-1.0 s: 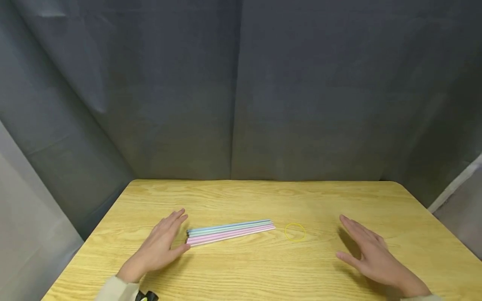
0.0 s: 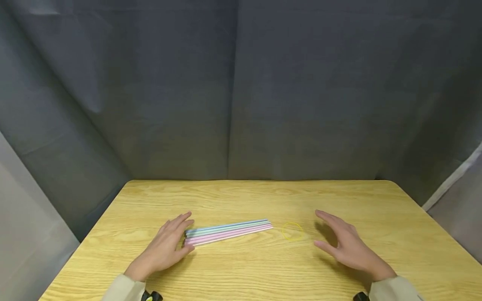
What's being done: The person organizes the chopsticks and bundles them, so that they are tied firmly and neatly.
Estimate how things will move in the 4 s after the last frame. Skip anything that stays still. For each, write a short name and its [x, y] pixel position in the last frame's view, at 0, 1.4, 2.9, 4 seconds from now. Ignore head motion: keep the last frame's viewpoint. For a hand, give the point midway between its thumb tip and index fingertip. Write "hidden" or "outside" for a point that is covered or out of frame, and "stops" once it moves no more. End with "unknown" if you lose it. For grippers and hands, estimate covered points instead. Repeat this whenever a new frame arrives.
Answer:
right hand: [319, 224] [294, 217] [270, 220] [268, 224]

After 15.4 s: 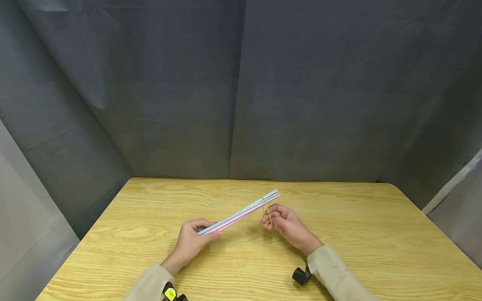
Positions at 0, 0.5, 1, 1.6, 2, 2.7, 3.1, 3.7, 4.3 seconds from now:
bunch of pastel chopsticks: [239, 216] [236, 215] [235, 213] [238, 209] [242, 212] [247, 222] [248, 223] [246, 222] [244, 220]
yellow rubber band: [268, 211] [260, 214] [252, 215] [265, 211] [277, 209] [287, 212] [280, 215] [272, 216] [271, 215]
right hand: [273, 214] [267, 223] [259, 214] [271, 205] [285, 197] [293, 198] [282, 208] [277, 214] [277, 213]

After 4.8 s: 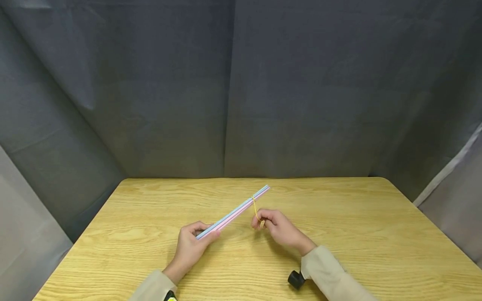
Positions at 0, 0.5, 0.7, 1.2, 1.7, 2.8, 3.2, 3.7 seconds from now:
yellow rubber band: [256, 210] [248, 213] [246, 210] [256, 208] [261, 205] [274, 213] [272, 213] [269, 212]
right hand: [266, 222] [256, 218] [257, 213] [259, 204] [268, 197] [277, 197] [274, 201] [272, 207]

